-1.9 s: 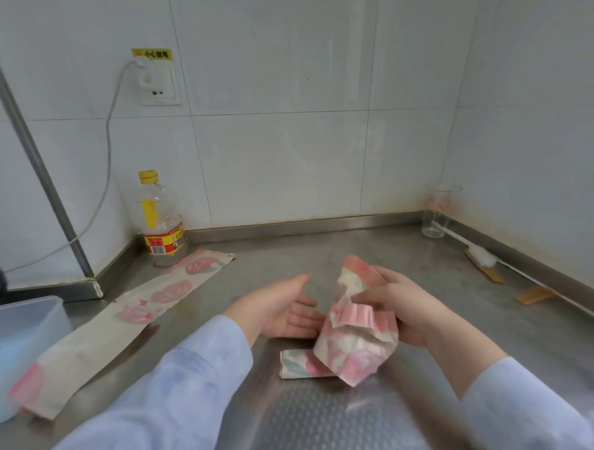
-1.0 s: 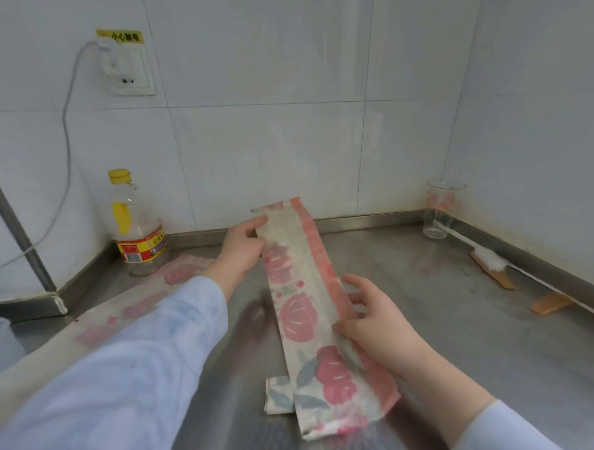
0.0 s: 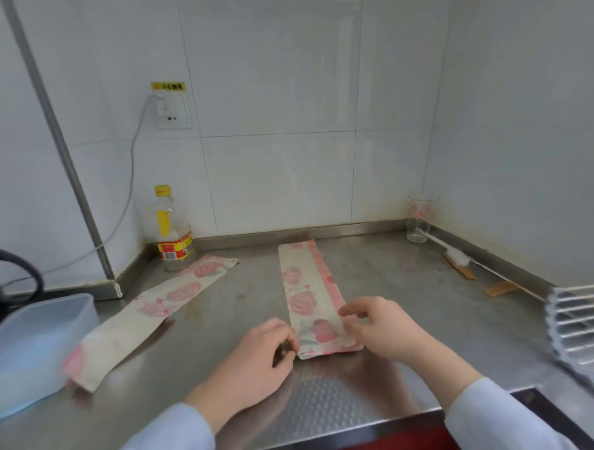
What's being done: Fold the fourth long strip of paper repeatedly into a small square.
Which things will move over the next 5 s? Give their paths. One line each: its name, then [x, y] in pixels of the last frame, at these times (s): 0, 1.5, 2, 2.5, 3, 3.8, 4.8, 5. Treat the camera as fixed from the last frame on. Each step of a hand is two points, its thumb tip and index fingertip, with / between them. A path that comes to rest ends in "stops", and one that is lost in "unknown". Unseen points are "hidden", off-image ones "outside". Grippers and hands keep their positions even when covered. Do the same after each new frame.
cream strip with pink flower print: [311, 295] [312, 308] [313, 312] [317, 311] [318, 311] [327, 314] stops
small folded floral packet: hidden [322, 352] [330, 363] hidden hidden hidden hidden hidden
left hand: [292, 354]/[295, 355] [289, 358]/[311, 348] [318, 360]/[319, 349] [324, 365]/[324, 344] [308, 343]/[312, 334] [315, 364]/[319, 356] [305, 340]/[308, 341] [294, 348]/[310, 349]
right hand: [348, 321]/[338, 316] [363, 351]/[338, 340] [355, 368]/[345, 354] [353, 352]/[348, 349] [353, 342]/[348, 336] [370, 350]/[353, 354] [360, 345]/[366, 353] [368, 349]/[356, 346]

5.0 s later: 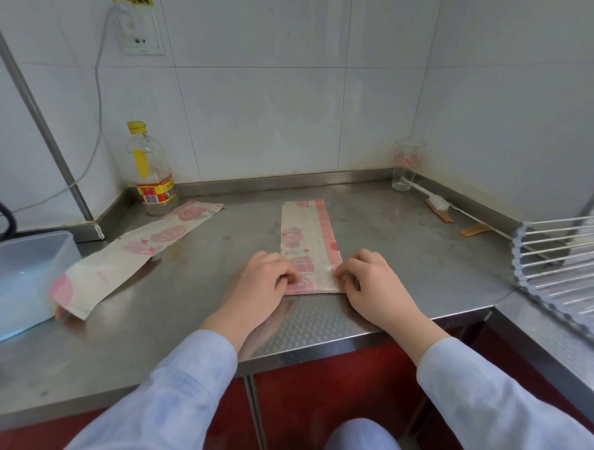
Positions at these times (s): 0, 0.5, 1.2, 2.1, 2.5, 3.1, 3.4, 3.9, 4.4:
cream strip with pink flower print: [309, 250] [306, 248] [308, 254] [306, 258] [303, 258] [300, 256] [302, 256] [297, 263] [304, 265]
left hand: [281, 279]/[296, 279] [296, 274]/[296, 273] [279, 284]/[295, 283] [287, 275]/[289, 278] [276, 279]/[286, 280] [285, 289]/[289, 276] [290, 281]/[292, 276] [283, 276]/[282, 280] [289, 289]/[291, 283]
right hand: [350, 279]/[339, 277] [333, 279]/[334, 279] [339, 273]/[343, 270] [331, 275]/[330, 269] [338, 276]/[339, 270] [331, 294]/[328, 280] [331, 282]/[328, 276] [326, 277]/[338, 278] [320, 303]/[324, 284]

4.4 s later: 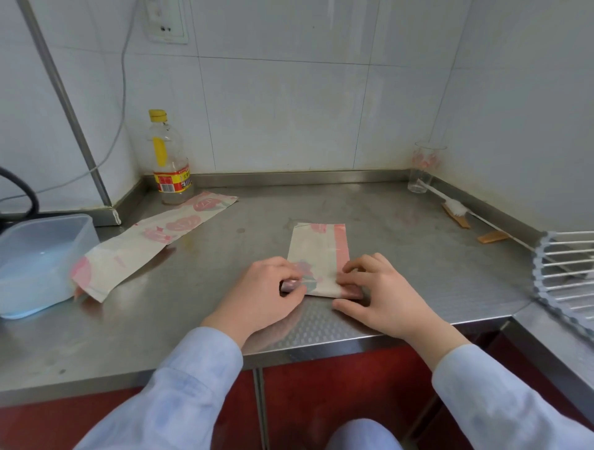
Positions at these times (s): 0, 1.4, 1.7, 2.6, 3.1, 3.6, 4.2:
cream strip with pink flower print: [319, 262] [315, 264] [315, 271] [312, 272] [319, 281] stops
left hand: [303, 285]/[305, 279] [309, 284]/[307, 280] [306, 271]/[306, 274] [310, 293]/[302, 283] [298, 273]/[302, 273] [299, 280]/[305, 277] [299, 271]/[304, 271]
right hand: [334, 301]/[338, 282] [342, 293]/[342, 280] [345, 279]/[340, 271] [338, 295]/[338, 280] [344, 277]/[340, 270] [352, 279]/[343, 278] [347, 279]/[343, 265]

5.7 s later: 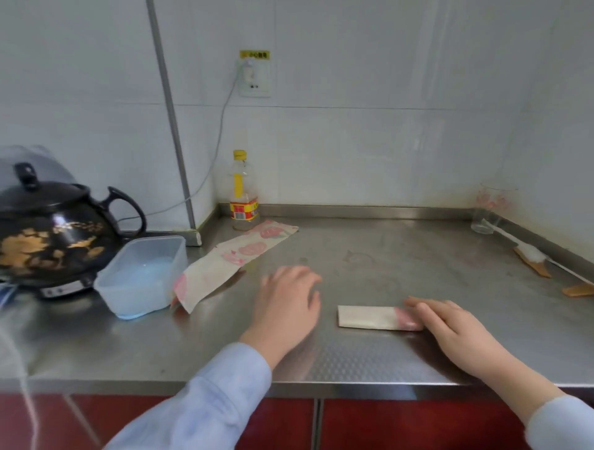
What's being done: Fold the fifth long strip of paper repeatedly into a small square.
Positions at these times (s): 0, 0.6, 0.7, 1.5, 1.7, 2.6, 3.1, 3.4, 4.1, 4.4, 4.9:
cream strip with pink flower print: [379, 318] [373, 321] [373, 321] [373, 321] [373, 321] [373, 321] [373, 321] [373, 321] [371, 326] [378, 334] [379, 296]
cream strip with pink flower print: [232, 258] [247, 251] [260, 253] [337, 265] [359, 267] [379, 226] [364, 261] [363, 263] [368, 262] stops
left hand: [317, 293]/[319, 277] [228, 253]/[239, 243] [254, 248]/[258, 235] [301, 265]/[310, 299] [291, 247]/[312, 268] [352, 161]/[358, 142] [338, 219]/[343, 204] [330, 222]/[324, 211] [360, 334]/[364, 319] [365, 345]/[371, 331] [361, 297]/[373, 295]
right hand: [422, 307]/[403, 302] [360, 272]/[356, 274] [343, 266]/[341, 275] [365, 254]/[347, 249] [395, 256]/[395, 257] [414, 281]/[400, 263] [392, 292]/[379, 278] [389, 298]/[381, 286] [401, 331]/[392, 319] [421, 344]/[395, 328] [419, 300]/[397, 289]

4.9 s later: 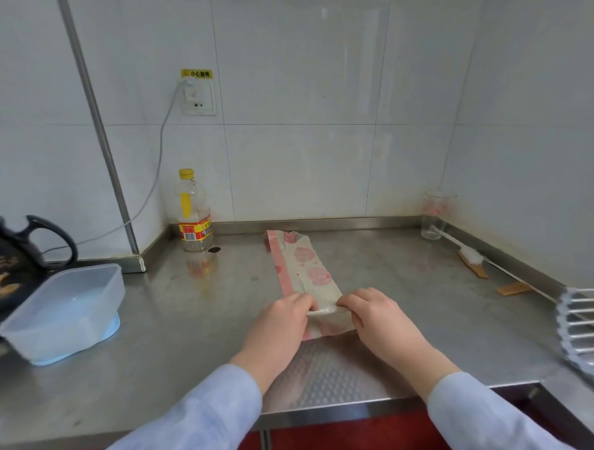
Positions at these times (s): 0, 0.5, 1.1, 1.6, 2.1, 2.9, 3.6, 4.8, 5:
cream strip with pink flower print: [325, 311] [330, 323] [306, 326] hidden hidden hidden hidden hidden hidden
cream strip with pink flower print: [304, 276] [306, 278] [297, 286] [295, 290] [296, 299] [290, 299] [287, 297] [283, 306] [283, 303]
left hand: [302, 315]/[313, 312] [311, 319]/[315, 314] [288, 336]/[291, 318] [288, 327]/[291, 320] [283, 327]/[283, 332] [291, 347]/[293, 335] [287, 339]/[289, 329] [268, 348]/[270, 340] [265, 337]/[268, 334]
right hand: [359, 313]/[339, 303] [349, 334]/[337, 319] [329, 336]/[324, 324] [331, 328]/[323, 315] [335, 326]/[330, 326] [331, 340]/[328, 335] [326, 336]/[324, 330] [305, 354]/[306, 337] [307, 342]/[306, 335]

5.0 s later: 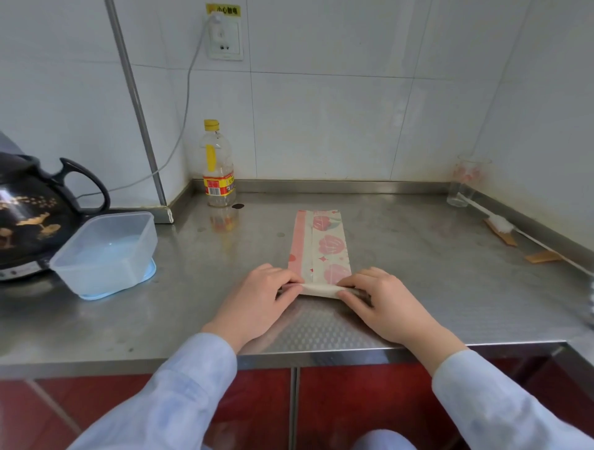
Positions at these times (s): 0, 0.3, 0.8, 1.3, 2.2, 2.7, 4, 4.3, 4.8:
cream strip with pink flower print: [319, 254] [318, 259] [317, 261] [316, 256] [324, 260] [315, 263] [318, 263] [316, 268] [318, 273]
right hand: [341, 292]/[339, 287] [341, 278]/[340, 283] [341, 280]/[346, 280] [334, 288]/[340, 292] [357, 281]/[343, 282] [340, 277]/[340, 278] [332, 282]/[339, 287] [336, 276]/[342, 284] [350, 284]/[343, 281]

